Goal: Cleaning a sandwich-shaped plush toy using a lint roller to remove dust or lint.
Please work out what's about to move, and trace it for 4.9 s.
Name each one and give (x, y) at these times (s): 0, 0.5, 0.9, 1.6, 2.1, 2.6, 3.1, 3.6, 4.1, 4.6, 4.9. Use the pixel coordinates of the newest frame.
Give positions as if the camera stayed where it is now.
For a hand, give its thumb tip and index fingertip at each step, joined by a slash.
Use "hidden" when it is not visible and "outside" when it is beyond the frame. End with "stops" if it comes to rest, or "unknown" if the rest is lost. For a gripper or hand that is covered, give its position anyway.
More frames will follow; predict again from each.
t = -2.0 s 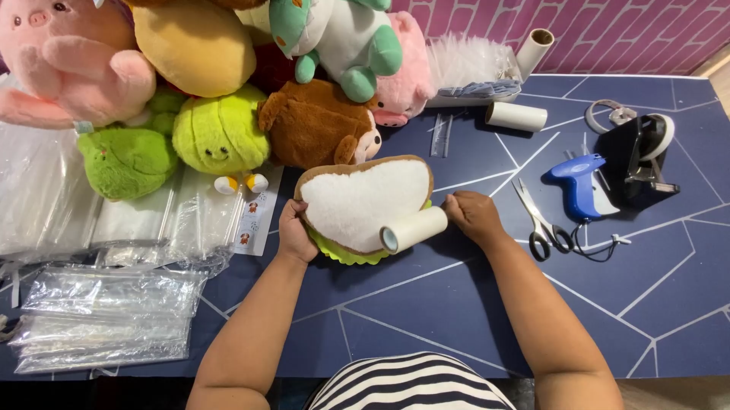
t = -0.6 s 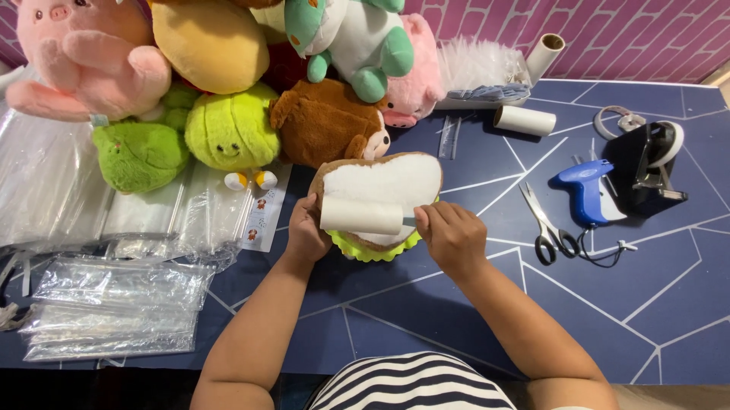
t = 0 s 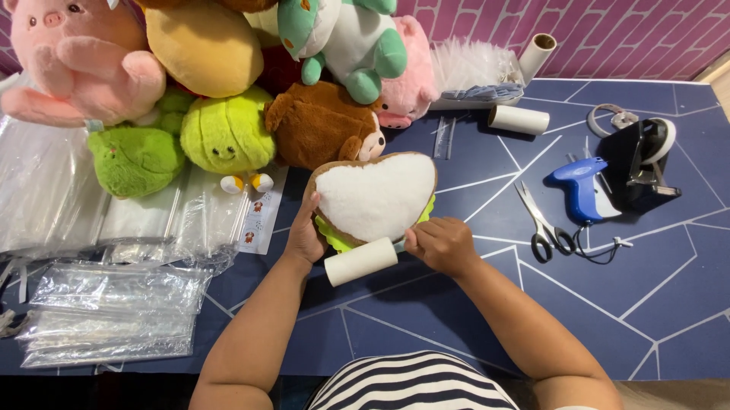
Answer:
sandwich-shaped plush toy: (373, 200) (372, 202) (372, 205) (395, 209) (390, 218) (390, 220) (381, 210) (380, 207) (380, 203) (380, 204) (384, 209)
white lint roller with blue handle: (363, 261) (401, 221) (417, 228) (495, 180) (486, 175) (457, 148) (384, 203) (375, 250) (348, 263) (384, 225) (411, 161)
left hand: (317, 192)/(325, 171) (324, 187)/(333, 177) (313, 191)/(327, 183) (323, 233)/(331, 182) (334, 201)/(351, 190) (350, 212)/(344, 194) (335, 193)/(344, 194) (322, 188)/(337, 186) (318, 187)/(333, 184) (322, 186)/(337, 182) (326, 189)/(338, 183)
right hand: (406, 229)/(416, 237) (444, 194)/(454, 218) (448, 191)/(444, 206) (478, 191)/(456, 203) (478, 185)/(456, 205) (498, 159)/(472, 185) (421, 204)/(435, 206) (414, 237)/(425, 231) (384, 252)/(400, 242) (434, 208)/(442, 217) (469, 167)/(468, 191)

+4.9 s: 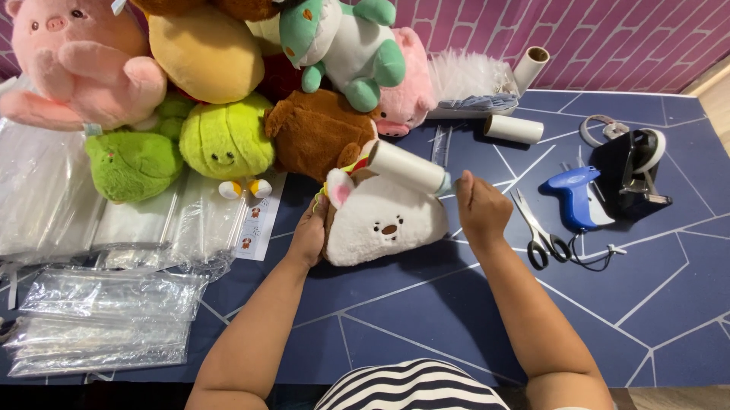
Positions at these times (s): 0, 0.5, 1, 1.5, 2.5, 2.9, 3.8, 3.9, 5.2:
white lint roller with blue handle: (408, 169) (417, 207) (427, 210) (414, 245) (369, 211) (368, 263) (415, 239) (411, 206) (366, 233)
left hand: (324, 195)/(336, 189) (312, 191)/(325, 185) (310, 191)/(323, 184) (310, 189)/(324, 183) (309, 194)/(323, 188) (312, 190)/(326, 184) (315, 191)/(329, 185) (321, 195)/(334, 189) (324, 193)/(337, 188)
right hand: (466, 175)/(465, 198) (460, 185)/(466, 210) (471, 183)/(462, 204) (452, 203)/(463, 220) (418, 207)/(426, 214) (409, 231)/(419, 238) (462, 201)/(458, 218) (466, 191)/(458, 211) (411, 218)/(423, 228)

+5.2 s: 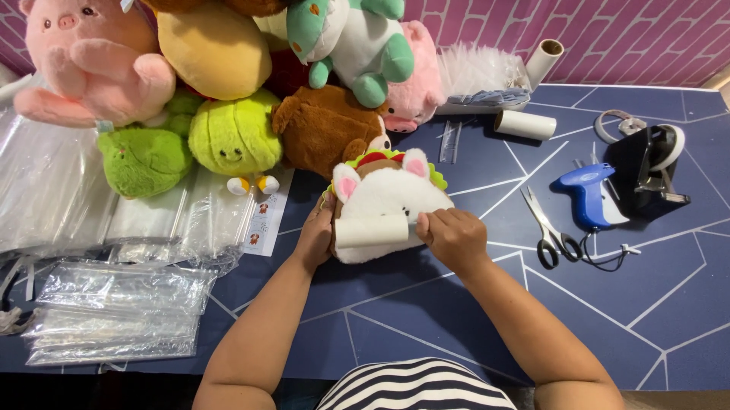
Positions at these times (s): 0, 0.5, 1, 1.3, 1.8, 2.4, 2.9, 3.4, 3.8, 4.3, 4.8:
white lint roller with blue handle: (373, 231) (404, 230) (424, 237) (443, 227) (445, 216) (459, 217) (447, 249) (414, 196) (412, 209) (381, 218) (408, 221)
right hand: (419, 216)/(431, 226) (456, 211)/(452, 220) (464, 197)/(476, 219) (483, 188)/(470, 209) (464, 183)/(463, 201) (481, 180)/(474, 208) (471, 196)/(483, 222) (470, 185)/(471, 210) (469, 192)/(466, 212) (429, 209)/(446, 217) (463, 190)/(472, 221)

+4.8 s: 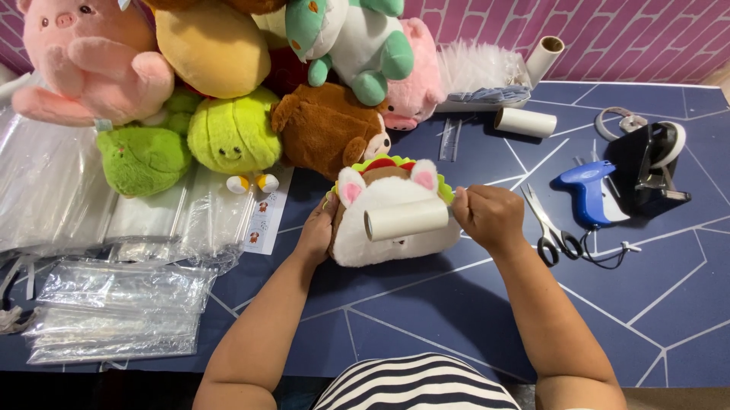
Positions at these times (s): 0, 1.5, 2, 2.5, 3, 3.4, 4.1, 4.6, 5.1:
white lint roller with blue handle: (407, 219) (435, 191) (377, 228) (379, 259) (389, 227) (403, 248) (426, 236) (446, 201) (448, 232)
right hand: (462, 187)/(472, 219) (486, 175)/(476, 203) (426, 211)/(437, 225) (422, 224)/(431, 240) (439, 203)/(446, 218) (445, 209)/(451, 224) (461, 193)/(474, 219) (483, 176)/(469, 191) (464, 188)/(472, 212)

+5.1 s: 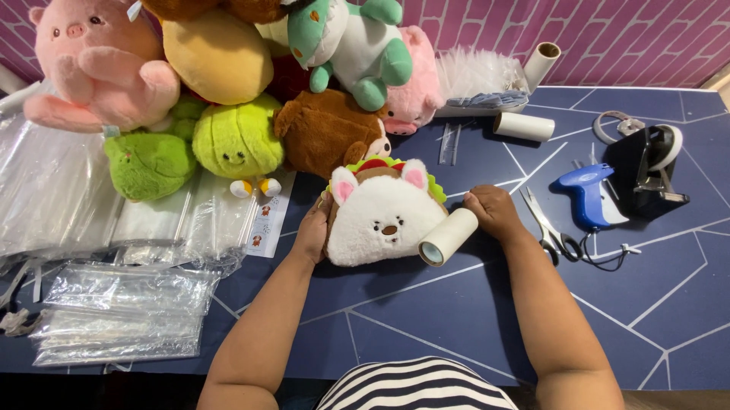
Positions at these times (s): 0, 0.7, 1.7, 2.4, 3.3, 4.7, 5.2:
white lint roller with blue handle: (449, 236) (467, 236) (380, 215) (396, 209) (493, 172) (366, 256) (395, 225)
right hand: (464, 192)/(472, 215) (478, 191)/(475, 216) (422, 213)/(438, 226) (441, 205)/(449, 214) (514, 193)/(476, 202) (408, 237)/(425, 246) (444, 212)/(451, 221)

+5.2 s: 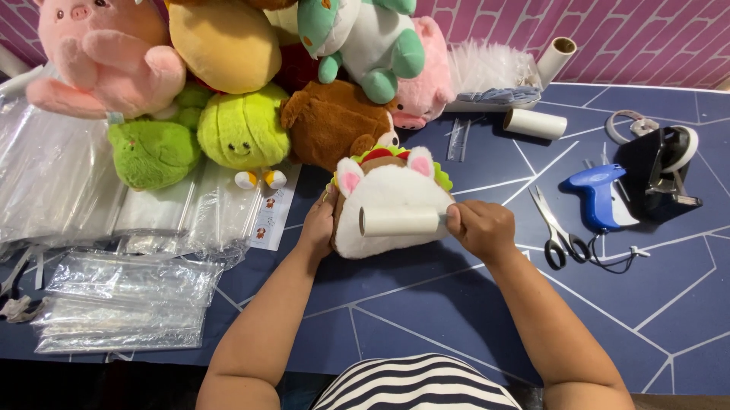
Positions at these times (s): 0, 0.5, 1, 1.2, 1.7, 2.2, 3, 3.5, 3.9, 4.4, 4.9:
white lint roller with blue handle: (400, 221) (437, 174) (409, 215) (410, 228) (419, 211) (433, 196) (444, 199) (443, 239) (448, 198) (437, 232) (407, 220)
right hand: (452, 209)/(458, 218) (487, 180)/(478, 197) (464, 196)/(469, 212) (461, 200)/(468, 217) (471, 194)/(475, 215) (480, 183)/(480, 207) (483, 178)/(477, 199) (474, 192)/(490, 215) (500, 179)/(493, 208) (481, 190)/(491, 214) (458, 194)/(464, 218)

